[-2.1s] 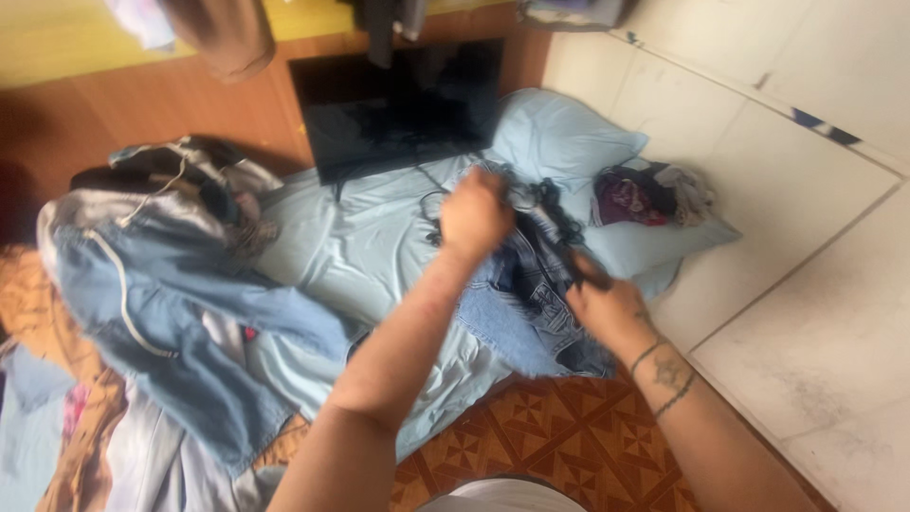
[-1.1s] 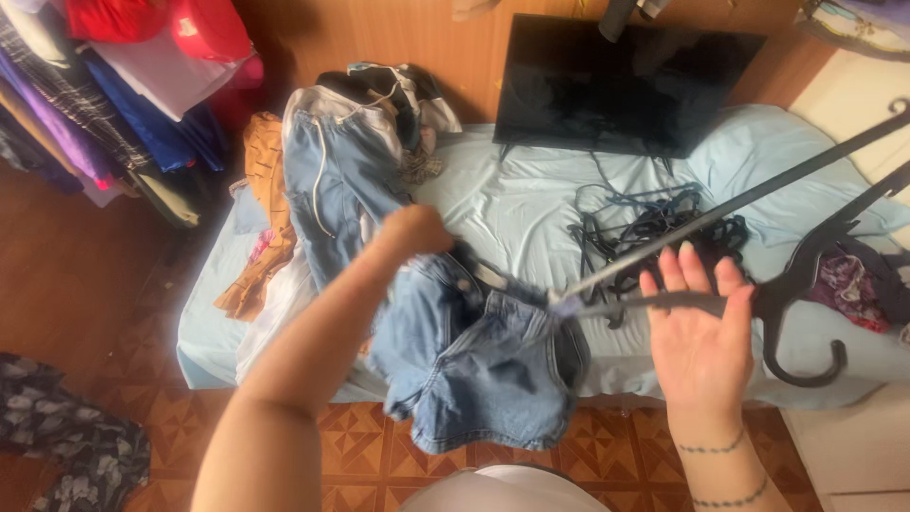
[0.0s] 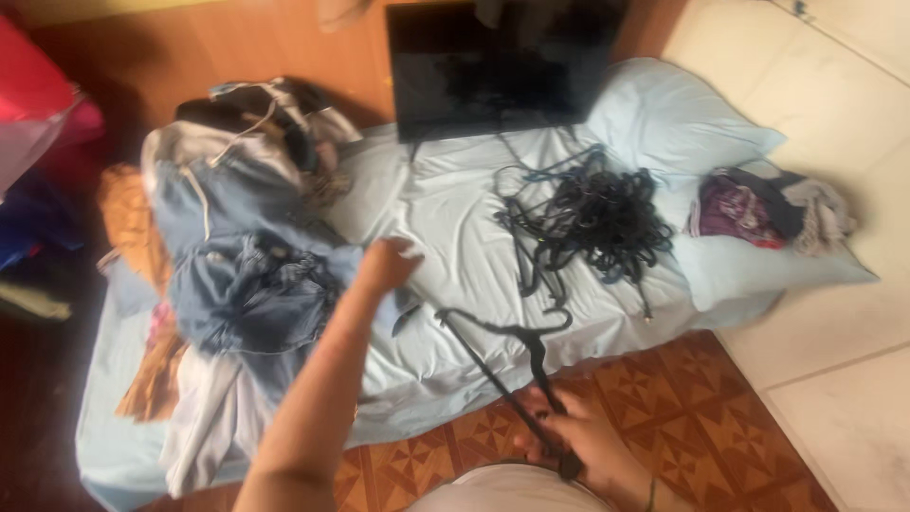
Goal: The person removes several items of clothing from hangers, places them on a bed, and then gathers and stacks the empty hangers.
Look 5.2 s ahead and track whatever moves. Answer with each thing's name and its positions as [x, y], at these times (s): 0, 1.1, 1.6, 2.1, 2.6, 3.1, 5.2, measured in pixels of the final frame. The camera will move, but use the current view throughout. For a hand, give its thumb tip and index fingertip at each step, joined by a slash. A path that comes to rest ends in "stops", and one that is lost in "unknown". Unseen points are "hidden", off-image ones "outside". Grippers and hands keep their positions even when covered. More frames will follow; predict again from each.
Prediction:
khaki trousers: hidden hidden hidden hidden outside [686, 385] hidden
left hand: [422, 254]/[411, 236] outside outside outside outside [775, 326]/[781, 318] outside

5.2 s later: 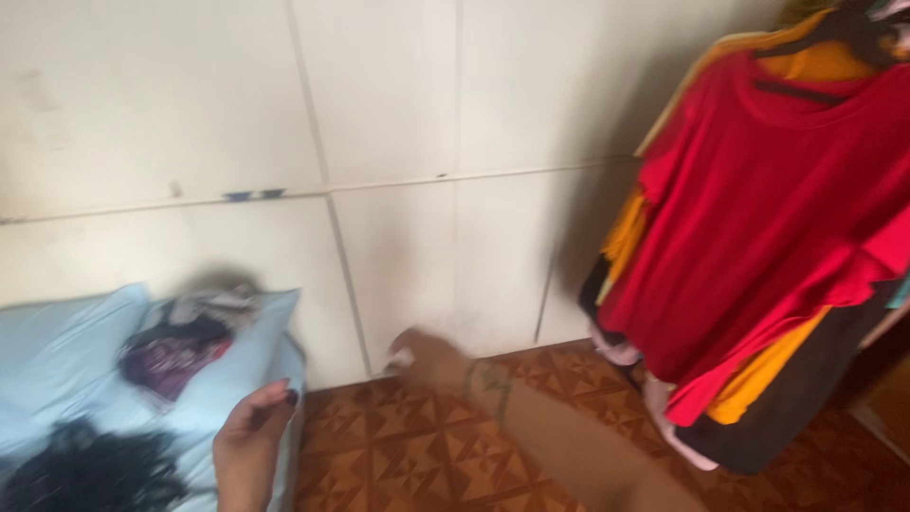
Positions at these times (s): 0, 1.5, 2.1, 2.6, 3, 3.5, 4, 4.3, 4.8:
red T-shirt: [761, 220] [677, 302] [480, 333] [332, 483] outside outside hidden hidden hidden
black plastic hanger: [832, 50] [686, 211] [564, 214] [380, 240] [234, 274] outside [176, 510] hidden hidden
left hand: [288, 410]/[283, 395] [597, 204]/[583, 224] [419, 275]/[426, 294] [214, 482]/[236, 491] outside outside unknown
right hand: [397, 373]/[405, 361] [726, 250]/[710, 239] [559, 259]/[537, 269] [418, 247]/[393, 263] [246, 257]/[228, 295] outside [131, 482]/[156, 510] [122, 412]/[158, 421] [441, 319]/[440, 312]

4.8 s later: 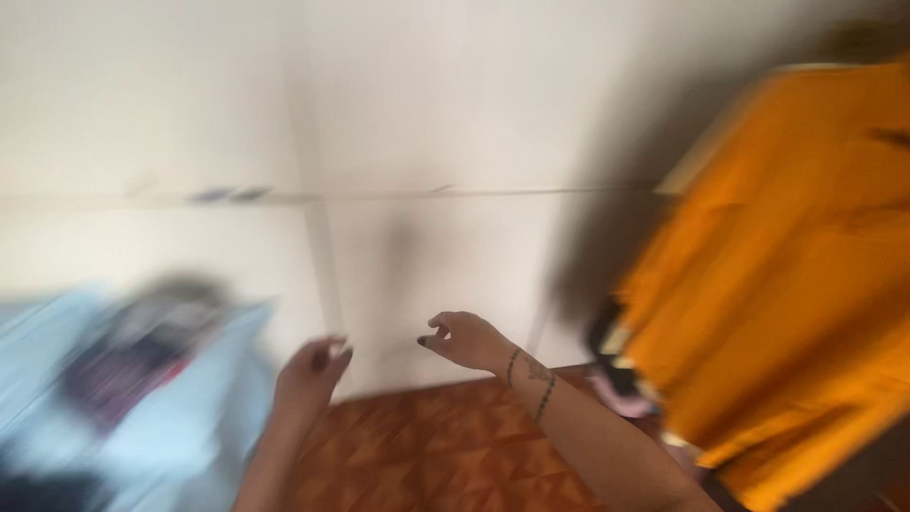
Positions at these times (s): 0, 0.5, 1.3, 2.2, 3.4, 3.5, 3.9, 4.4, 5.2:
orange long-sleeved shirt: [789, 270] [789, 270] [727, 350] [203, 498] outside outside outside hidden hidden
black plastic hanger: hidden outside [771, 216] [200, 368] [37, 342] outside [21, 409] outside hidden
left hand: [350, 358]/[345, 344] [663, 352]/[670, 333] [675, 329]/[620, 306] [61, 445]/[11, 472] outside outside outside unknown
right hand: [443, 350]/[441, 340] outside [771, 255]/[789, 247] [323, 346]/[313, 313] [131, 474]/[87, 464] [105, 305]/[56, 356] [121, 251]/[100, 322] [135, 437]/[104, 468] [345, 447]/[353, 434]

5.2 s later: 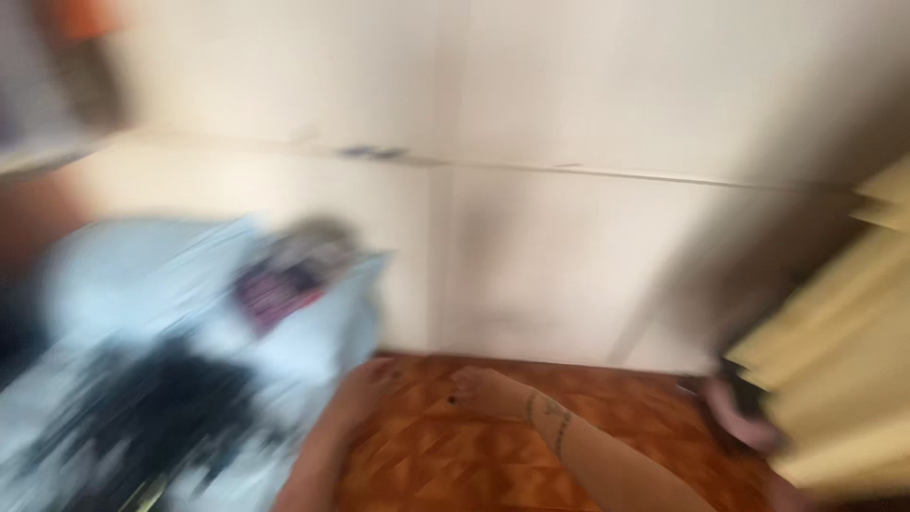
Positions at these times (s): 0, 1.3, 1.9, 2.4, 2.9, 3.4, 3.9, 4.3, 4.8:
pale yellow T-shirt: [846, 356] outside [850, 398] [585, 373] [416, 371] [373, 354] [351, 444] outside outside
black plastic hanger: hidden outside outside [635, 230] [441, 272] [385, 295] [400, 323] [426, 376] [373, 377]
left hand: [393, 371]/[390, 360] [908, 372]/outside [891, 340]/[858, 351] [593, 339]/[558, 367] [400, 360]/[375, 394] [314, 354]/[302, 381] [245, 443]/[246, 466] outside outside
right hand: [467, 397]/[473, 389] outside outside/[906, 261] [586, 249]/[584, 259] [421, 283]/[422, 292] [352, 302]/[366, 308] [380, 289]/[387, 294] [460, 343]/[456, 351] [424, 333]/[415, 344]

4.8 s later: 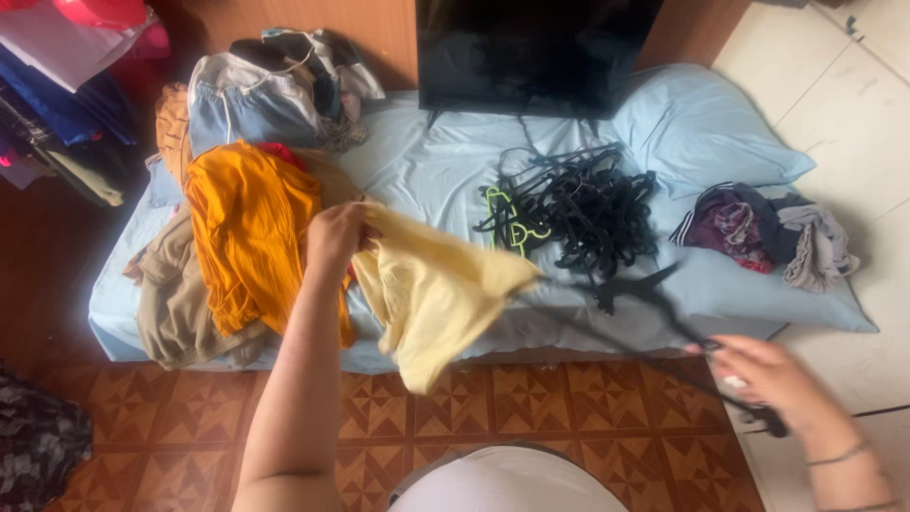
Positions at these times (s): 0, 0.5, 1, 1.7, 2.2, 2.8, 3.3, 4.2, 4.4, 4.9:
pale yellow T-shirt: [434, 292] [335, 245] [271, 255] stops
black plastic hanger: [647, 320] [664, 281] hidden hidden hidden hidden hidden hidden hidden hidden
black shorts: hidden hidden hidden hidden hidden hidden hidden [649, 401] [658, 393] [599, 411]
dark green hanger: hidden hidden hidden hidden hidden hidden hidden [742, 355] [715, 341] [626, 347]
left hand: [351, 204]/[369, 214] [287, 106]/[287, 114] [542, 280]/[552, 269] outside outside unknown
right hand: [715, 358]/[695, 353] [710, 323]/[688, 325] [652, 235]/[651, 244] unknown

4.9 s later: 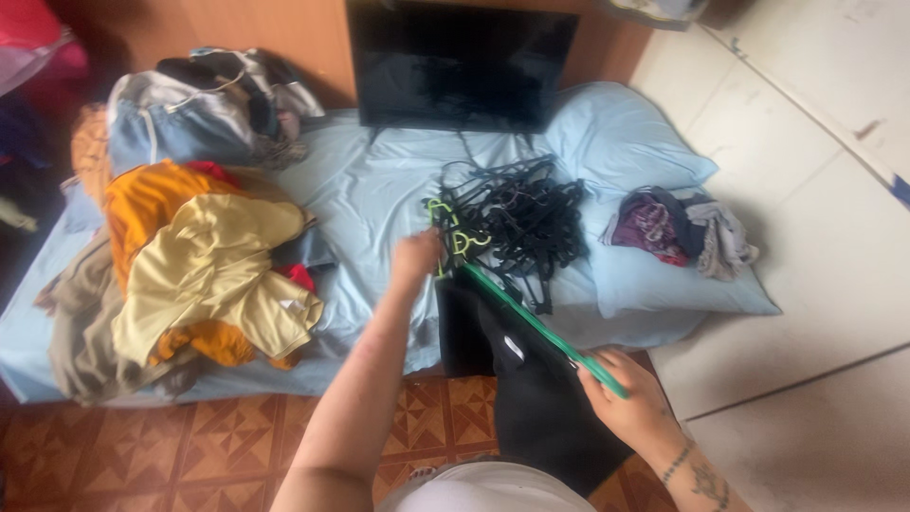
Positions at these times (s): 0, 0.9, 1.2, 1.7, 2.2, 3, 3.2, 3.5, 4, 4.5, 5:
black shorts: [533, 391] [521, 403] [507, 406] [508, 413] [443, 413] [229, 208] [229, 208] hidden hidden hidden hidden
dark green hanger: [547, 330] [519, 241] [510, 262] [552, 244] [650, 213] [556, 195] [501, 199] hidden hidden hidden hidden
left hand: [435, 231]/[436, 254] [506, 343]/[500, 307] [494, 275]/[510, 278] [487, 395]/[492, 371] [419, 394]/[414, 390] [454, 231]/[453, 215] [498, 291]/[499, 277] [527, 300]/[537, 292] outside outside unknown
right hand: [581, 369]/[582, 361] [570, 268]/[547, 279] [567, 291]/[543, 306] [598, 283]/[569, 293] [672, 229]/[656, 230] [590, 189]/[589, 204] [522, 263]/[527, 266] [608, 369]/[627, 365] unknown

